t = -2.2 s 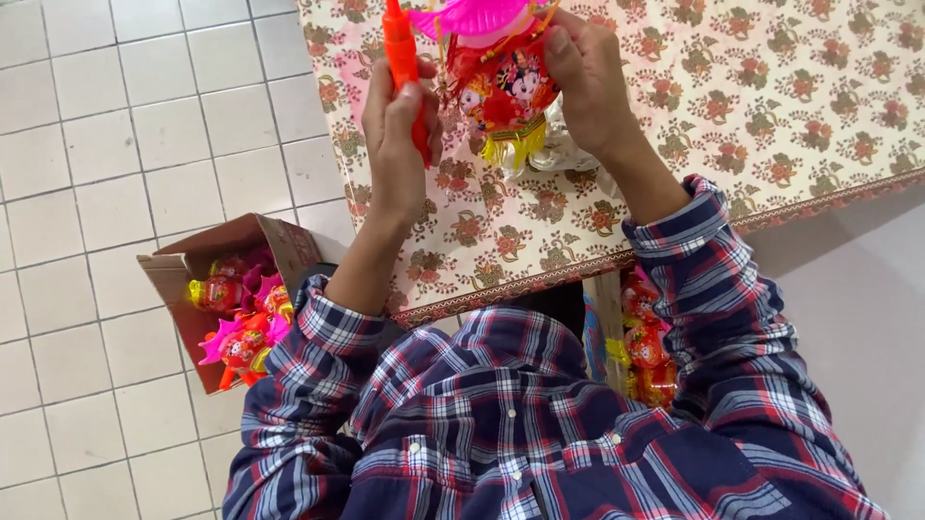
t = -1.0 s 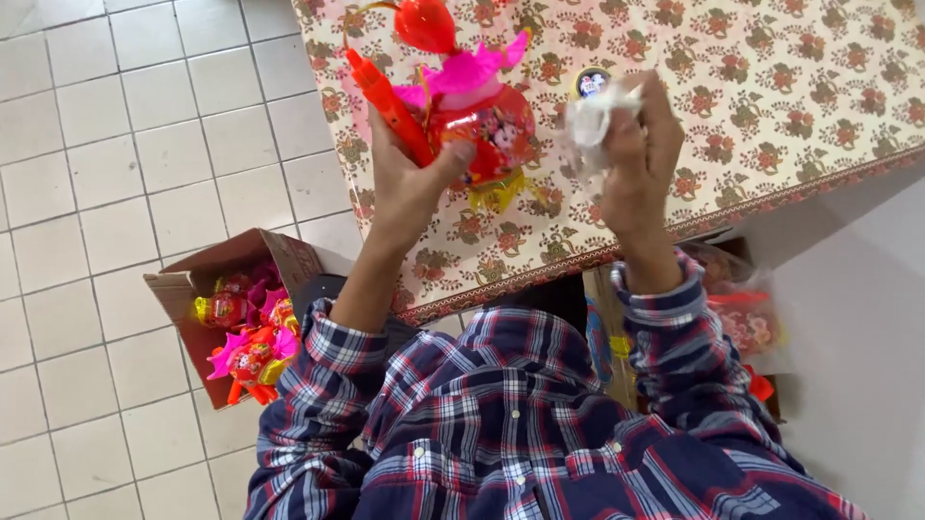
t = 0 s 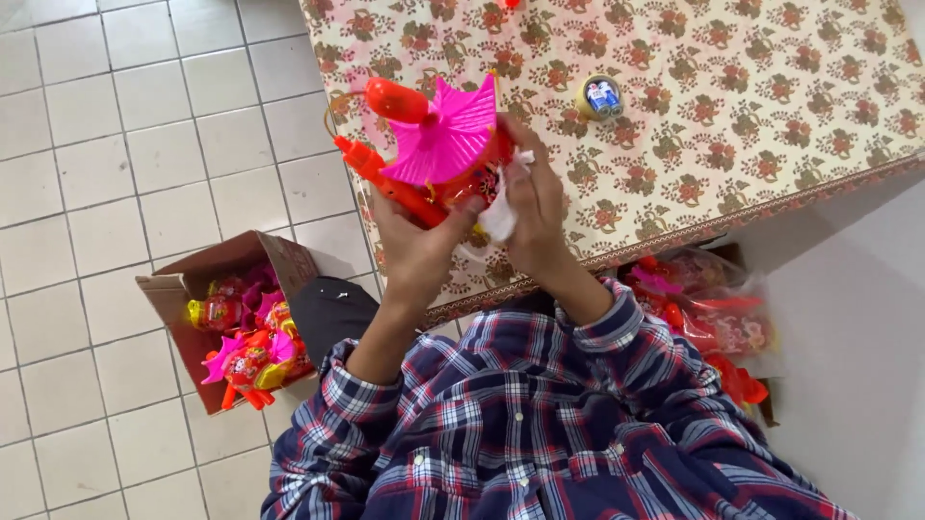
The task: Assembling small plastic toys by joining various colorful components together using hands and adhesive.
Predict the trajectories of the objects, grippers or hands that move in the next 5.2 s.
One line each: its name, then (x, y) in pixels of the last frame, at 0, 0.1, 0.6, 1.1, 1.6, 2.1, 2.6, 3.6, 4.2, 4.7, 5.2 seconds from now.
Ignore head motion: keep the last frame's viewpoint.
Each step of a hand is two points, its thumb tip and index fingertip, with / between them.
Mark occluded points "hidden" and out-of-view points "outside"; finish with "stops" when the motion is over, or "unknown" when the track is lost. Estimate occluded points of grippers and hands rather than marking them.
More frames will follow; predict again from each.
red toy lantern with pink roof: (445, 152) (456, 157) (486, 157) (492, 167) (500, 163) (466, 165) (442, 151) (488, 184) (458, 160) (462, 161) (474, 165)
crumpled white cloth: (499, 214) (517, 203) (549, 181) (540, 187) (531, 192) (522, 197) (501, 191) (562, 179) (588, 147) (558, 145) (587, 154)
left hand: (481, 207)/(419, 158) (492, 219)/(433, 165) (459, 199)/(433, 184) (497, 239)/(436, 204) (506, 232)/(433, 140) (493, 238)/(431, 165) (454, 220)/(402, 161) (497, 263)/(462, 201) (503, 225)/(450, 193) (500, 224)/(445, 195) (488, 229)/(443, 192)
right hand: (516, 166)/(491, 119) (518, 155)/(493, 122) (539, 159)/(516, 118) (547, 164)/(523, 149) (575, 155)/(537, 144) (541, 163)/(508, 143) (521, 177)/(496, 107) (557, 151)/(514, 148) (602, 125)/(575, 133) (565, 152)/(563, 124) (583, 162)/(579, 147)

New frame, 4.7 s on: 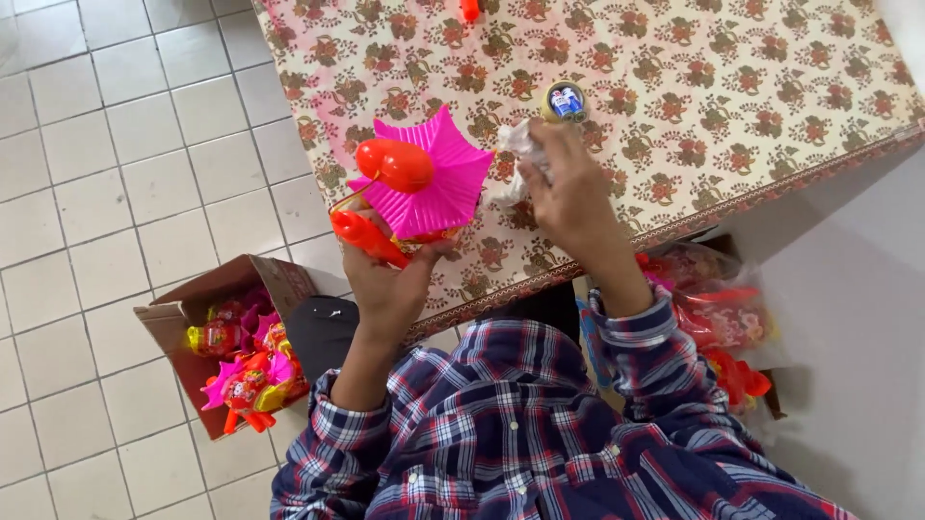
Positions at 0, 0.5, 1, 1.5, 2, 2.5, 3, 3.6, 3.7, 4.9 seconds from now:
red toy lantern with pink roof: (419, 181) (435, 182) (464, 209) (488, 222) (515, 243) (519, 264) (516, 267) (509, 273) (483, 245) (449, 190)
crumpled white cloth: (517, 156) (551, 160) (528, 176) (589, 187) (588, 181) (520, 209) (513, 216) (489, 207) (535, 185) (442, 241)
left hand: (463, 239)/(406, 215) (455, 243)/(406, 211) (479, 261)/(422, 234) (486, 258)/(446, 223) (500, 274)/(469, 265) (501, 291)/(485, 270) (501, 290)/(479, 272) (501, 284)/(483, 272) (495, 282)/(451, 244) (478, 242)/(404, 211)
right hand: (525, 163)/(521, 135) (546, 170)/(542, 155) (512, 219)/(513, 197) (594, 195)/(604, 175) (598, 177)/(605, 164) (528, 199)/(534, 179) (524, 206)/(529, 184) (511, 190)/(522, 171) (567, 151)/(587, 133) (471, 239)/(471, 218)

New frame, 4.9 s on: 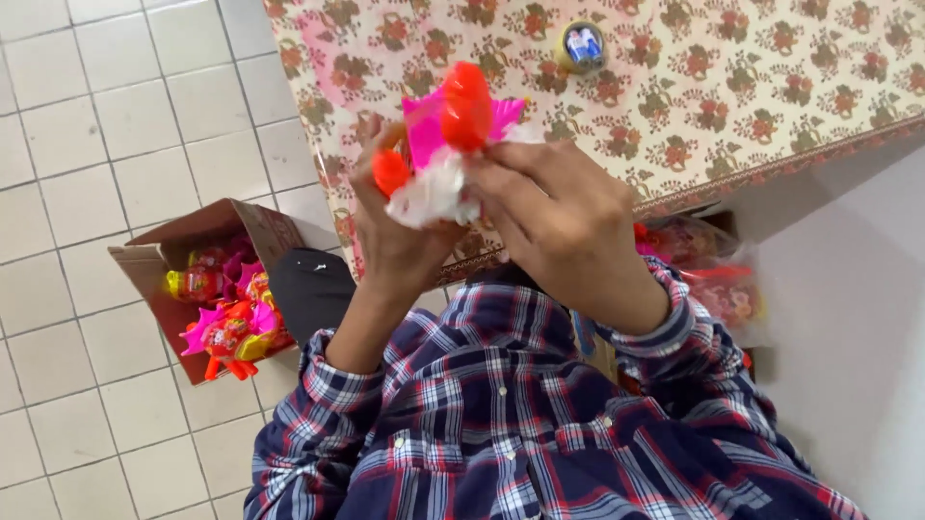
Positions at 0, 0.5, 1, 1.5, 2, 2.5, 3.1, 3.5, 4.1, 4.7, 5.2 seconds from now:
red toy lantern with pink roof: (448, 130) (427, 129) (374, 118) (329, 137) (158, 242) (111, 331) (223, 319) (227, 302) (212, 335) stops
crumpled white cloth: (437, 192) (452, 249) (540, 68) (497, 85) stops
left hand: (476, 193)/(395, 151) (452, 187)/(362, 145) (366, 173)/(328, 109) (318, 208)/(261, 106) (114, 272)/(129, 237) (104, 344)/(75, 357) (233, 322)/(206, 326) (247, 317)/(216, 311) (74, 286)/(90, 277) (475, 8)/outside outside
right hand: (470, 186)/(471, 161) (446, 264)/(440, 251) (571, 52)/(564, 19) (396, 193)/(400, 76) (226, 248)/(224, 163) (141, 322)/(131, 296) (239, 301)/(235, 292) (260, 307)/(236, 275) (139, 296)/(125, 265) (468, 36)/outside outside

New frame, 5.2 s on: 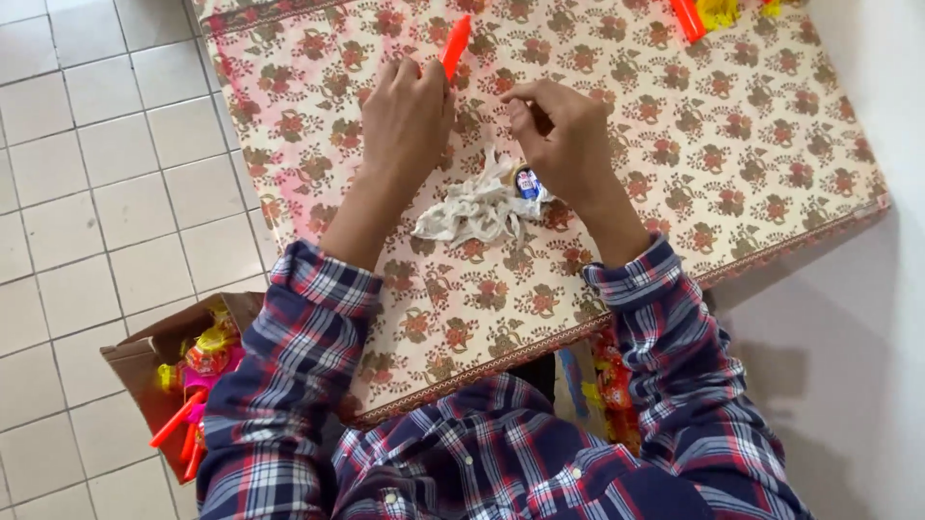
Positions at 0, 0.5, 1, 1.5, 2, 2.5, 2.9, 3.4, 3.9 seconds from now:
red toy lantern with pink roof: hidden (480, 45) (430, 97) (480, 93) (475, 107) (475, 104) (472, 103) (475, 114) (472, 124)
orange lantern handle tube: (455, 48) (399, 155) (360, 165) (384, 223) (386, 233) (384, 225) (380, 228) stops
left hand: (446, 87)/(436, 82) (353, 172)/(386, 152) (344, 189)/(360, 195) (397, 231)/(382, 203) (371, 237)/(377, 232) (381, 232)/(378, 214) (384, 232)/(372, 213) (384, 234)/(372, 229) (388, 238)/(398, 250)
right hand: (515, 104)/(505, 98) (476, 107)/(489, 58) (447, 141)/(449, 79) (403, 216)/(406, 196) (400, 218)/(400, 218) (400, 225)/(398, 206) (389, 222)/(388, 209) (393, 216)/(386, 224) (378, 235)/(383, 219)

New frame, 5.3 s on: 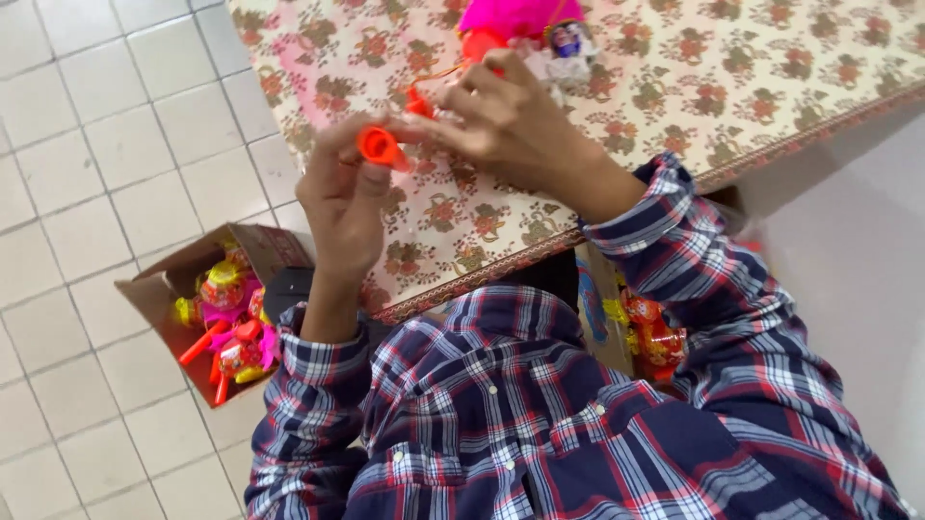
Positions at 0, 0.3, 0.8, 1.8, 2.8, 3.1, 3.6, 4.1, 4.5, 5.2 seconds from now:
red toy lantern with pink roof: (513, 17) (513, 17) (513, 17) (513, 17) (513, 17) (513, 17) (513, 17) (513, 17) (513, 17) outside
orange lantern handle tube: (382, 147) (435, 129) (477, 118) (472, 134) (470, 140) (471, 146) (477, 147) (464, 148) (362, 147) (393, 150)
blue and white battery: (561, 42) (561, 42) (561, 42) (640, 7) (521, 142) (517, 147) hidden hidden hidden hidden
blue and white battery: (571, 39) (571, 39) (571, 39) (648, 19) (511, 176) (511, 176) (523, 164) (481, 140) hidden hidden
left hand: (380, 158)/(383, 124) (426, 138)/(444, 92) (475, 132)/(481, 99) (497, 144)/(488, 113) (486, 144)/(484, 118) (489, 149)/(490, 127) (482, 152)/(484, 129) (480, 151)/(481, 127) (372, 151)/(365, 130) (409, 146)/(395, 129)
right hand: (438, 116)/(391, 111) (558, 60)/(545, 51) (560, 97)/(564, 91) (642, 19)/outside (519, 165)/(514, 121) (514, 160)/(507, 128) (522, 177)/(550, 137) (475, 185)/(484, 145) (436, 91)/(417, 80) (419, 127)/(386, 114)

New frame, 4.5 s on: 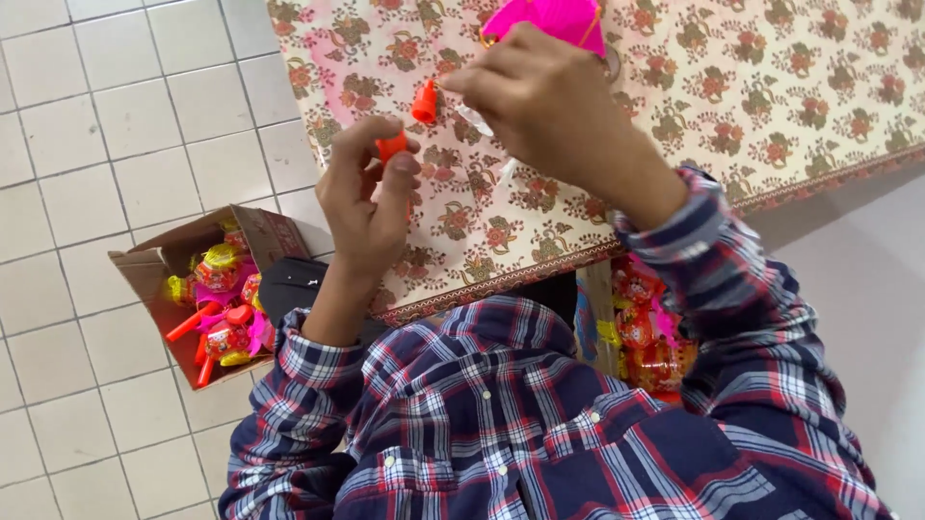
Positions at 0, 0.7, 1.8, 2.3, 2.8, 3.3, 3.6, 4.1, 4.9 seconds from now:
red toy lantern with pink roof: (546, 20) (552, 6) (556, 5) (556, 2) outside outside outside outside outside
orange lantern handle tube: (390, 147) (416, 152) (413, 187) (431, 148) (431, 141) (407, 157) (424, 155) (434, 145) (422, 162)
left hand: (399, 153)/(395, 131) (434, 150)/(421, 132) (414, 155)/(452, 153) (429, 160)/(450, 149) (418, 152)/(441, 162) (430, 159)/(419, 133) (408, 150)/(421, 201) (414, 149)/(430, 191) (448, 172)/(426, 148)
right hand: (466, 99)/(448, 87) (445, 132)/(415, 117) (449, 149)/(437, 143) (455, 127)/(439, 117) (459, 123)/(447, 105) (450, 135)/(444, 106) (453, 153)/(441, 119) (448, 145)/(442, 114) (453, 146)/(448, 123)

